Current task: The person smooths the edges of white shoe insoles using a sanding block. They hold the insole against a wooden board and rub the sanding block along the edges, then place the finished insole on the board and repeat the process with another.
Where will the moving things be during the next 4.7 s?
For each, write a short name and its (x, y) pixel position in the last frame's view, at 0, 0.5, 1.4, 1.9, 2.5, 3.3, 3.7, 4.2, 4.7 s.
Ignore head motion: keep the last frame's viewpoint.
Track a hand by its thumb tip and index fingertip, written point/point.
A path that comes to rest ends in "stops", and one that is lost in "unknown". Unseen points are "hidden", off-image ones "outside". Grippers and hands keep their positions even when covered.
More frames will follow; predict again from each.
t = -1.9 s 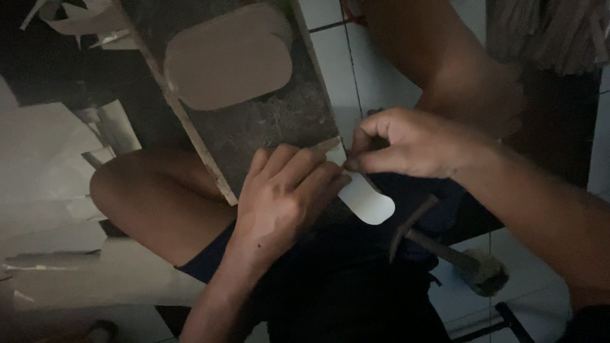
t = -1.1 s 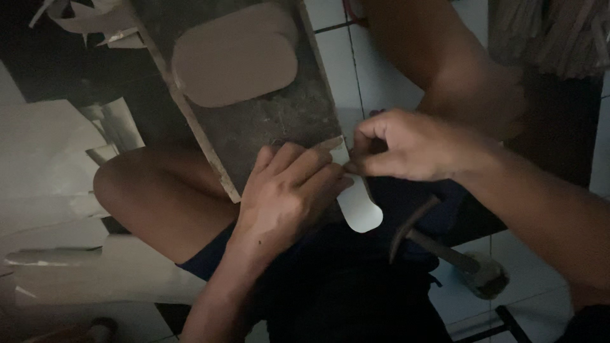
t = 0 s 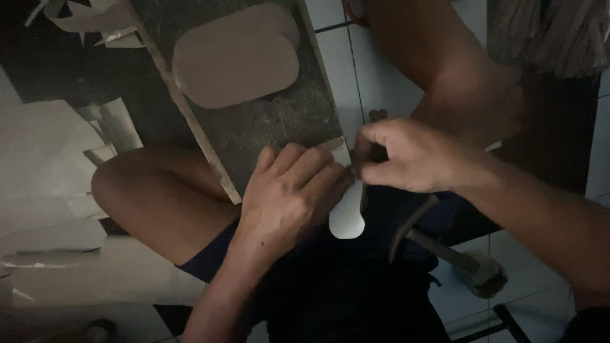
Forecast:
oval insole, white and brown: (345, 197) (341, 200) (336, 205) (330, 206) (333, 203) (344, 193) (344, 194) (337, 190) (340, 188)
left hand: (338, 185)/(339, 169) (340, 183)/(340, 171) (344, 182)/(333, 176) (343, 185)/(333, 175) (340, 189)/(341, 178) (325, 199)/(337, 183) (326, 199)/(334, 182) (323, 198)/(329, 189) (324, 195)/(324, 182)
right hand: (360, 176)/(361, 168) (356, 176)/(361, 171) (350, 173)/(358, 175) (350, 172)/(354, 176) (349, 176)/(355, 174) (354, 178)/(358, 173) (355, 180)/(359, 173) (357, 167)/(362, 159) (430, 251)/(429, 231)

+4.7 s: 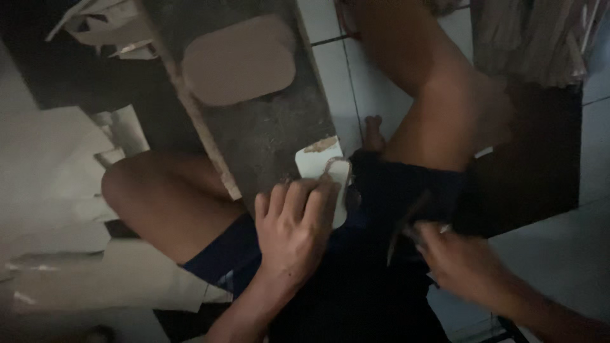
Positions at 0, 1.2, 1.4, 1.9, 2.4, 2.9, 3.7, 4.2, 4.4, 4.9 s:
oval insole, white and brown: (337, 192) (343, 200) (342, 200) (345, 194) (349, 195) (351, 192) (348, 184) (353, 172) (361, 169) (356, 190)
hammer with wooden handle: (419, 238) (375, 200) (391, 201) (392, 178) (405, 189) (416, 255) (421, 250) stops
left hand: (323, 199)/(323, 187) (330, 192)/(322, 196) (329, 197)/(323, 191) (329, 191)/(331, 176) (329, 190)/(332, 172) (347, 194)/(342, 178) (330, 202)/(343, 178) (337, 194)/(349, 172) (341, 185)/(350, 170) (341, 193)/(336, 176)
right hand: (425, 255)/(424, 236) (362, 206)/(362, 190) (367, 211)/(368, 200) (384, 198)/(387, 193) (385, 201)/(390, 191) (412, 278)/(420, 257) (350, 145)/(345, 155) (358, 139)/(351, 148) (364, 131)/(356, 137) (353, 180)/(354, 172)

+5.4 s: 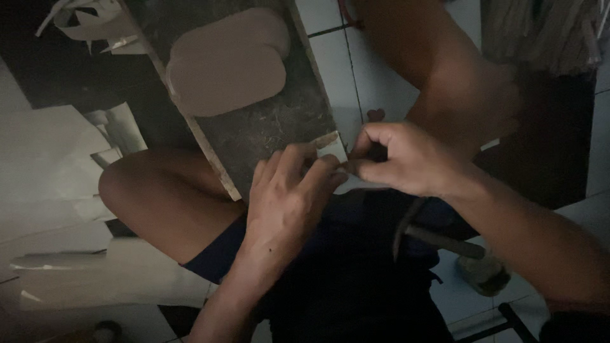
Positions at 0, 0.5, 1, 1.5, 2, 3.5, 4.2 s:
oval insole, white and brown: (355, 182) (353, 183) (356, 183) (356, 184) (357, 186) (358, 192) (354, 196)
left hand: (339, 179)/(333, 162) (339, 174)/(329, 164) (338, 175)/(328, 164) (338, 180)/(327, 165) (335, 180)/(332, 170) stops

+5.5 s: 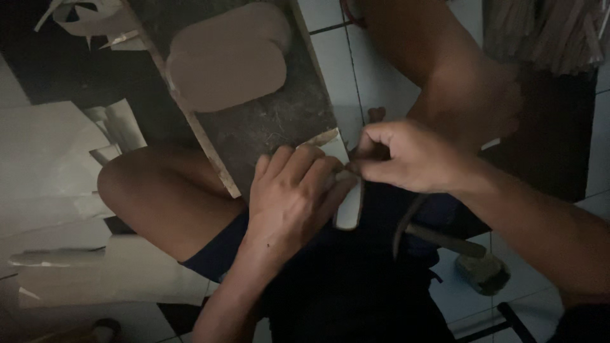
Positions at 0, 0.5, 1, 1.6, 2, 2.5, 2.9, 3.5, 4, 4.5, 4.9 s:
oval insole, white and brown: (349, 195) (348, 197) (340, 190) (339, 192) (337, 192) (338, 191) (340, 189) (342, 184) (342, 181) (341, 180) (338, 171)
left hand: (347, 183)/(333, 168) (344, 180)/(337, 172) (338, 169)/(329, 158) (336, 174)/(334, 163) (337, 172)/(332, 164) (337, 174)/(330, 166) (335, 178)/(334, 166) (336, 181)/(333, 167) (320, 192)/(334, 172) (323, 195)/(331, 179) (341, 188)/(319, 178)
right hand: (354, 171)/(360, 170) (350, 170)/(358, 170) (348, 159)/(352, 160) (357, 167)/(360, 162) (351, 159)/(356, 162) (352, 164)/(354, 163) (358, 169)/(359, 158) (352, 166)/(355, 160) (350, 168)/(356, 161) (348, 161)/(358, 155) (346, 162)/(353, 139)

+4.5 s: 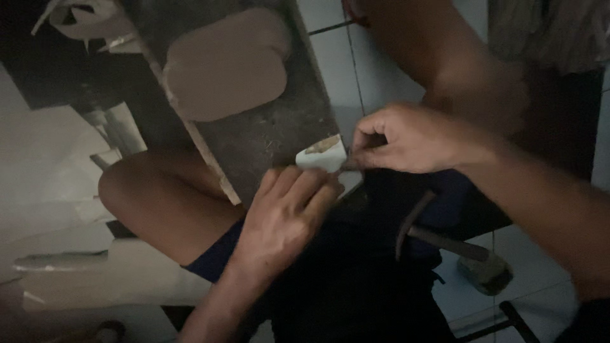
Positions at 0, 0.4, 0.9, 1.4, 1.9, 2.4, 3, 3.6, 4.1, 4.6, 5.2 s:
oval insole, white and brown: (344, 186) (342, 177) (347, 174) (348, 172) (340, 173) (342, 175) (343, 172) (347, 172) (343, 174) (348, 176) (411, 209)
hammer with wooden handle: (433, 239) (433, 239) (433, 239) (413, 232) (441, 196) (395, 192) (417, 189) (440, 182) (402, 178) (432, 191) (424, 234)
left hand: (326, 202)/(335, 186) (344, 194)/(322, 184) (344, 199)/(339, 173) (333, 200)/(336, 175) (351, 203)/(336, 181) (348, 207)/(341, 185) (348, 209)/(342, 189) (357, 213)/(350, 188) (350, 211)/(341, 188) (348, 212)/(341, 196) (388, 235)/(395, 218)
right hand: (351, 166)/(361, 159) (350, 168)/(357, 144) (350, 158)/(355, 140) (417, 218)/(418, 185) (423, 220)/(421, 210) (371, 190)/(371, 155) (383, 188)/(386, 150) (401, 181)/(410, 144) (394, 196)/(403, 159) (403, 193)/(414, 149) (426, 264)/(418, 233)

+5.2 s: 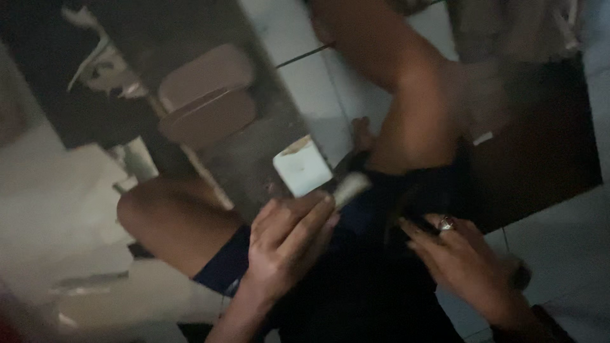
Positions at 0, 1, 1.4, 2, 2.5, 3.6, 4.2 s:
oval insole, white and brown: (341, 193) hidden hidden (187, 137) stops
oval insole, white and brown: hidden hidden hidden (268, 180) (287, 177) (307, 162) (313, 160)
left hand: (334, 220)/(333, 204) (283, 189)/(292, 169) (261, 171)/(273, 142) (270, 203)/(277, 174) (282, 194)/(270, 166) (286, 190)/(290, 172) (299, 177)/(292, 172)
right hand: (411, 254)/(400, 225) (471, 156)/(474, 147) (437, 180)/(440, 162) (406, 190)/(405, 167) (294, 169)/(281, 155) (298, 153)/(302, 148) (310, 139)/(314, 142)

